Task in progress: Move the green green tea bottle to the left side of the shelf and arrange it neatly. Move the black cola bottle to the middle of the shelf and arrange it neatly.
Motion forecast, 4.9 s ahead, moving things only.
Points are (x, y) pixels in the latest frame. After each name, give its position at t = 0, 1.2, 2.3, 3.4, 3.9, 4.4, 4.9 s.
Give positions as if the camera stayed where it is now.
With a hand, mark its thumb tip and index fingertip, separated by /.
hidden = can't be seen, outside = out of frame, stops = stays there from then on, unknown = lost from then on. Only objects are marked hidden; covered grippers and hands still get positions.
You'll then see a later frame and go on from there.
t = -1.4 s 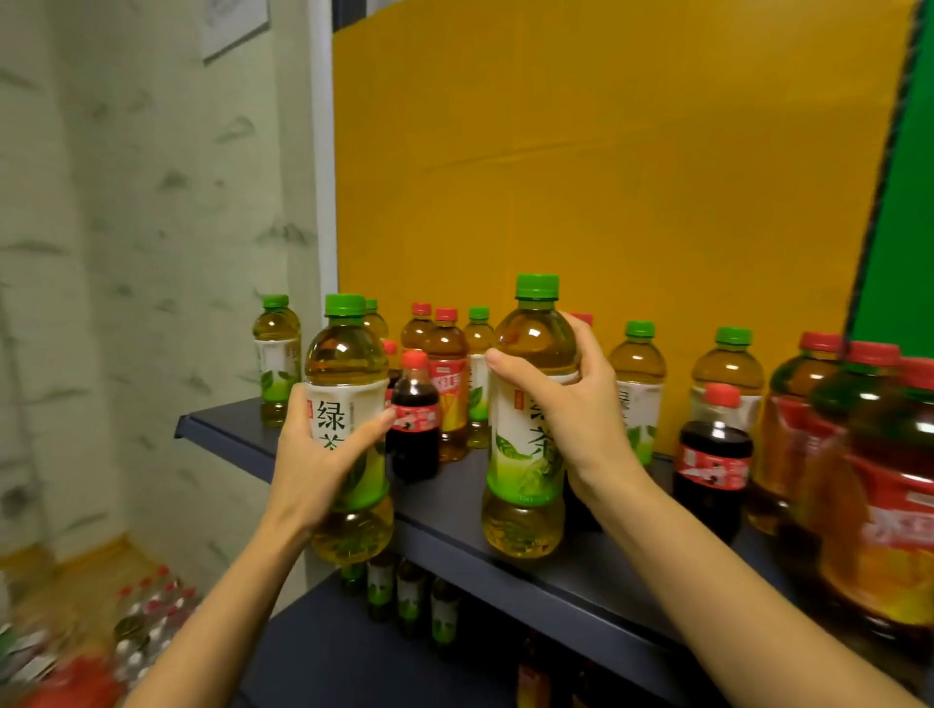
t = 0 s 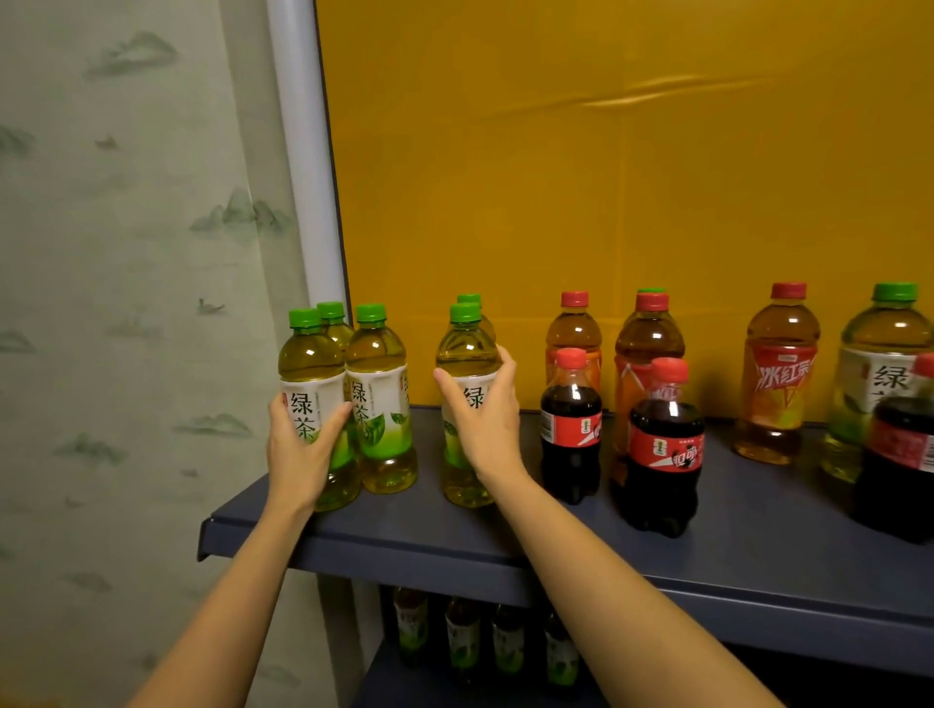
small cola bottle: (571, 426) (626, 441) outside outside outside stops
small cola bottle: (663, 447) (792, 459) outside outside outside stops
left hand: (348, 408)/(311, 383) (690, 460)/(642, 397) outside outside outside outside outside
right hand: (436, 370)/(494, 337) (735, 459)/(776, 429) outside outside outside outside outside

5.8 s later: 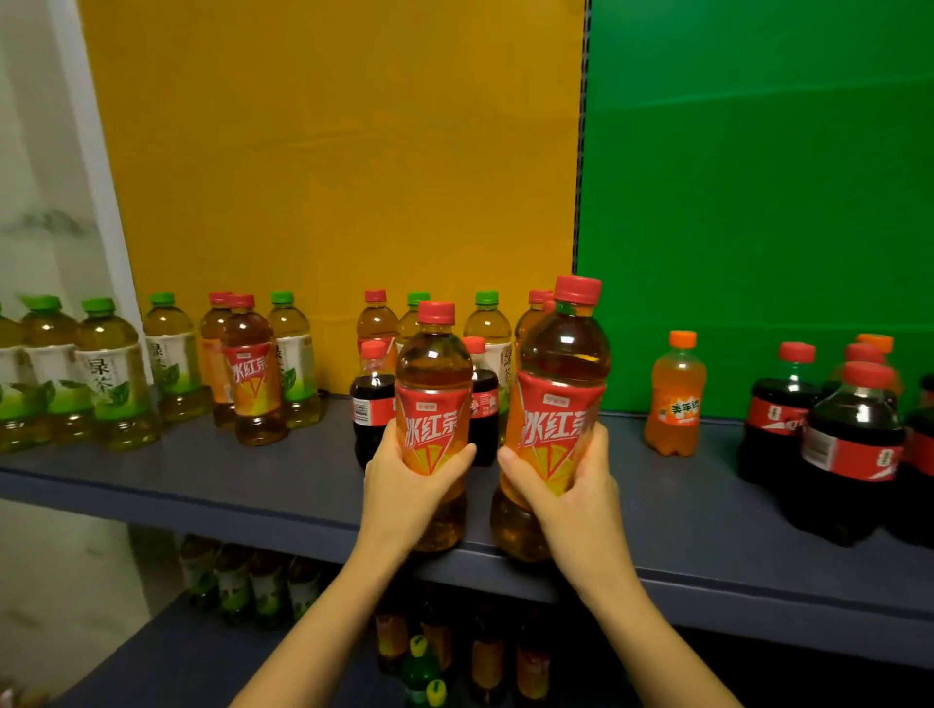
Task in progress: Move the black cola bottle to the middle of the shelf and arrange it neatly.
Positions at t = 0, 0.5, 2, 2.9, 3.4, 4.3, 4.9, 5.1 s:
iced tea bottle with red cap: (433, 425) (394, 406) (385, 405) stops
iced tea bottle with red cap: (553, 420) (474, 410) (426, 402) stops
small cola bottle: (374, 406) (374, 406) (335, 404) (273, 355) (288, 368) (415, 378) (666, 431) (716, 450)
small cola bottle: (480, 401) (480, 401) (484, 408) (507, 364) (498, 322) (579, 295) (870, 408) (918, 455)
left hand: (476, 447)/(436, 406) (436, 430)/(393, 396) (365, 402)/(340, 385) (312, 356)/(284, 325) (314, 375)/(312, 336) (448, 400)/(441, 347) (724, 456)/(681, 407) (771, 475)/(726, 413)
right hand: (497, 455)/(547, 405) (432, 437)/(496, 396) (441, 414)/(472, 389) (472, 362)/(515, 353) (464, 323)/(511, 320) (543, 310)/(579, 286) (820, 418)/(857, 382) (859, 468)/(903, 416)

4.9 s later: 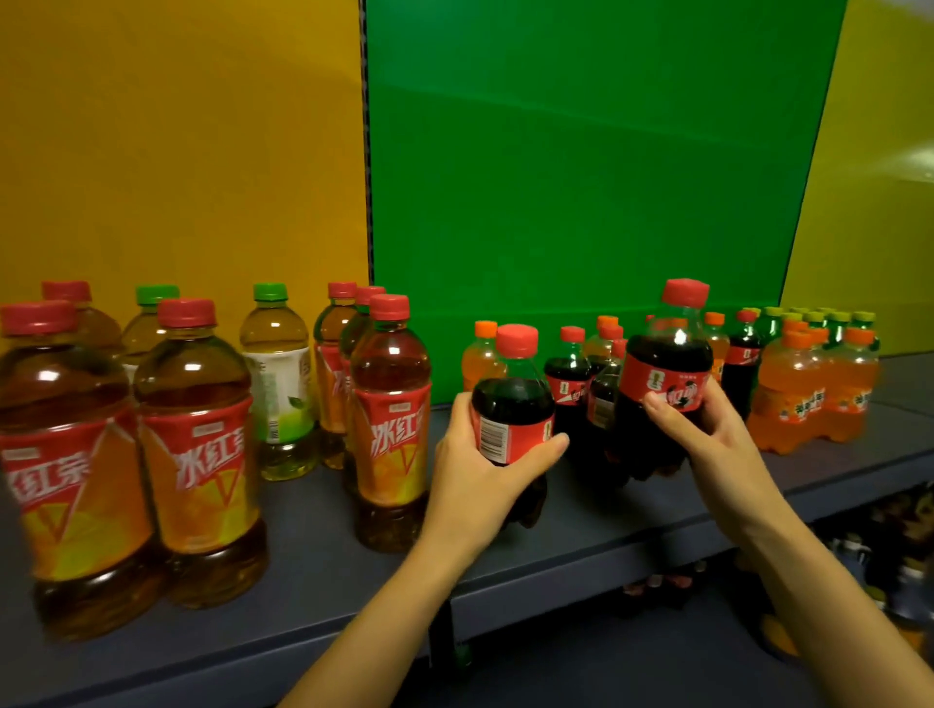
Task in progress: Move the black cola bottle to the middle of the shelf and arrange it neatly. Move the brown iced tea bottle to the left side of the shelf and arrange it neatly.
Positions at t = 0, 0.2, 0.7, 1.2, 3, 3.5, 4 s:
small cola bottle: (512, 429) (544, 434) (587, 426) (587, 419) hidden hidden hidden
small cola bottle: (664, 381) (675, 410) (675, 422) (662, 416) hidden hidden hidden
green tea bottle: (147, 336) (147, 336) (147, 336) (147, 336) hidden hidden (30, 158)
green tea bottle: (279, 382) (279, 382) (279, 382) (279, 382) hidden hidden (168, 124)
left hand: (572, 446)/(520, 401) (591, 449)/(547, 399) (628, 434)/(578, 391) (627, 431)/(561, 389) unknown
right hand: (637, 396)/(646, 360) (646, 428)/(660, 381) (662, 440)/(669, 399) (644, 442)/(672, 388) unknown

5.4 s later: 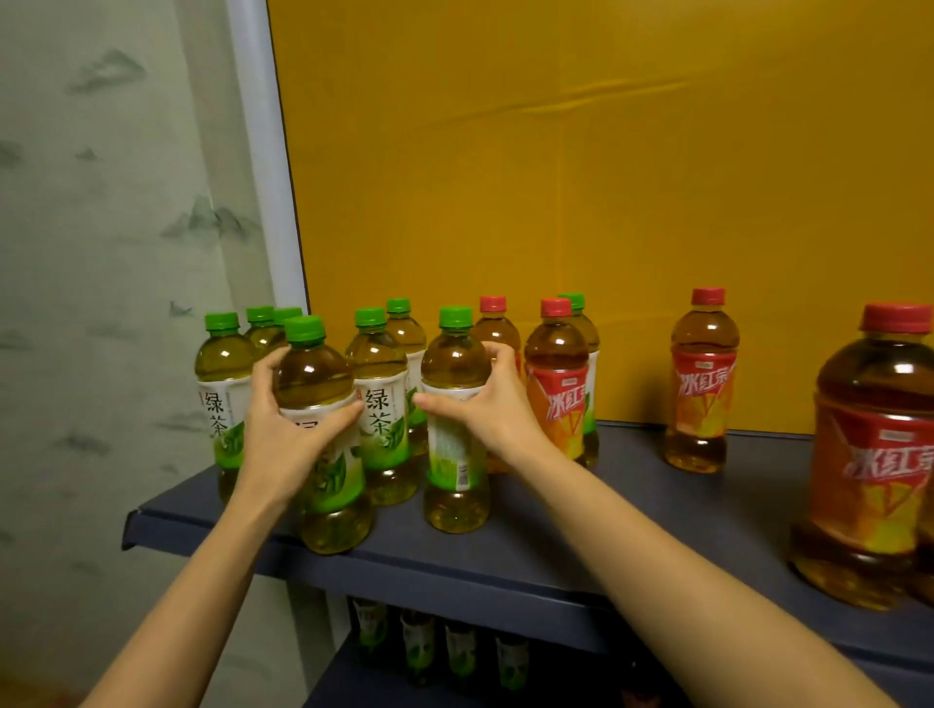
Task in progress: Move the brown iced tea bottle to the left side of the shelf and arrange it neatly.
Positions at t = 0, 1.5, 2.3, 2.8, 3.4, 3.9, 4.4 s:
green tea bottle: (457, 420) (428, 417) (428, 417) (428, 417) (428, 417) hidden hidden
iced tea bottle with red cap: (496, 358) (496, 377) (630, 421) (749, 446) (736, 441) (725, 433) (725, 433)
iced tea bottle with red cap: (556, 394) (605, 419) outside outside outside stops
left hand: (360, 407)/(302, 344) (540, 376)/(455, 345) (701, 418)/(635, 367) (893, 455)/(762, 392) (899, 479)/(736, 379) outside outside
right hand: (417, 397)/(476, 338) (561, 435)/(607, 392) outside outside (909, 459)/outside outside outside

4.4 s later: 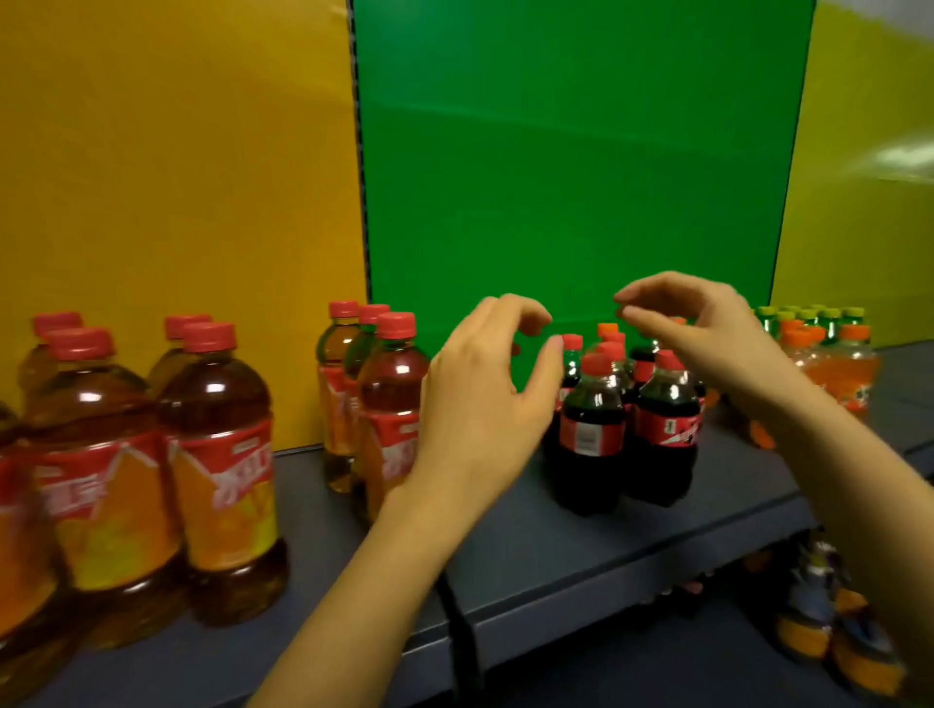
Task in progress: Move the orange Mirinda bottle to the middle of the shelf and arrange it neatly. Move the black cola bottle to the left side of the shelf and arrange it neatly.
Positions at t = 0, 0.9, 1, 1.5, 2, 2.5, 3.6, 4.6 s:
orange Mirinda bottle: (454, 401) (468, 401) (471, 396) (584, 208) (787, 296) (738, 403) (733, 395) (733, 395)
orange Mirinda bottle: hidden (605, 352) (608, 349) (731, 212) (920, 304) (850, 398) (825, 391) (825, 391)
small cola bottle: hidden (741, 346) (741, 346) (741, 346) (741, 346) (741, 346) (749, 336) (781, 225)
left hand: (560, 339)/(550, 328) (513, 394)/(478, 375) (514, 386)/(478, 368) (658, 221)/(585, 190) (875, 295)/(788, 271) (795, 391)/(739, 371) (797, 348)/(737, 330) (777, 332)/(739, 317)
right hand: (618, 312)/(609, 299) (601, 368)/(595, 354) (601, 364)/(597, 349) (721, 196)/(730, 165) outside/(904, 243) (841, 380)/(846, 350) (748, 319)/(728, 299) (769, 222)/(767, 180)

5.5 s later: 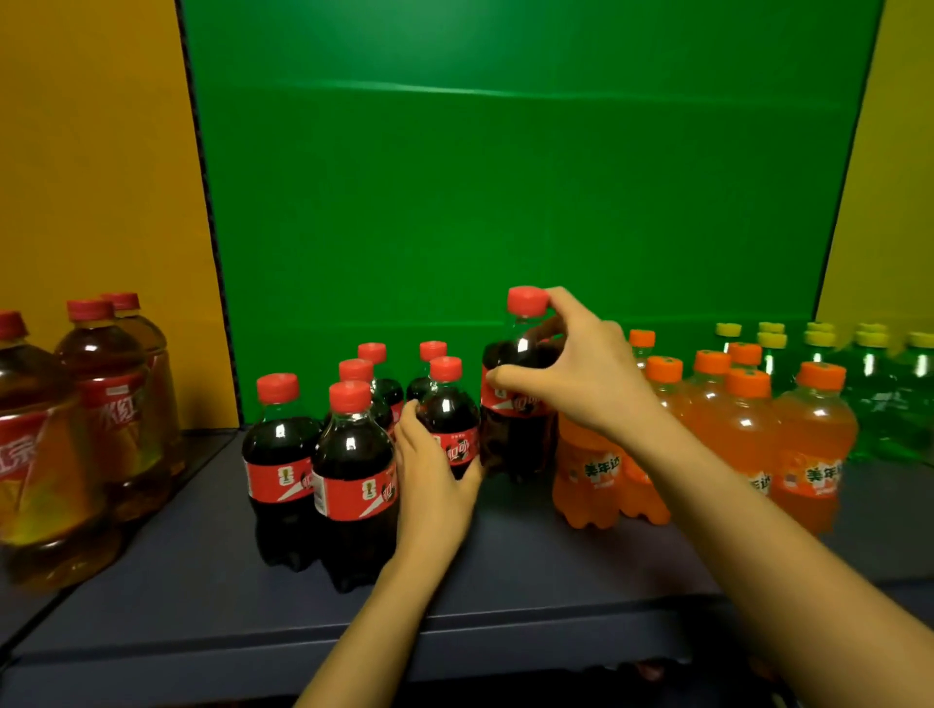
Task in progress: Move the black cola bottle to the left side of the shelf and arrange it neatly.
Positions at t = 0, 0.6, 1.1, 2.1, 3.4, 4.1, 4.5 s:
small cola bottle: (447, 435) (424, 430) (415, 429) (394, 427) (394, 428) (494, 424) (513, 423)
small cola bottle: (520, 385) (485, 429) (469, 416) (477, 407) (464, 396) stops
small cola bottle: (538, 387) (538, 387) (538, 387) (530, 394) (518, 391) stops
left hand: (480, 456)/(419, 397) (458, 443)/(393, 387) (444, 443)/(377, 384) (494, 434)/(440, 394) (422, 477)/(425, 464) (432, 449)/(406, 412) (436, 423)/(378, 394)
right hand: (485, 369)/(511, 307) (456, 415)/(487, 367) (446, 399)/(486, 356) (513, 410)/(553, 388) (414, 439)/(415, 397) (457, 431)/(497, 394) (479, 427)/(530, 392)

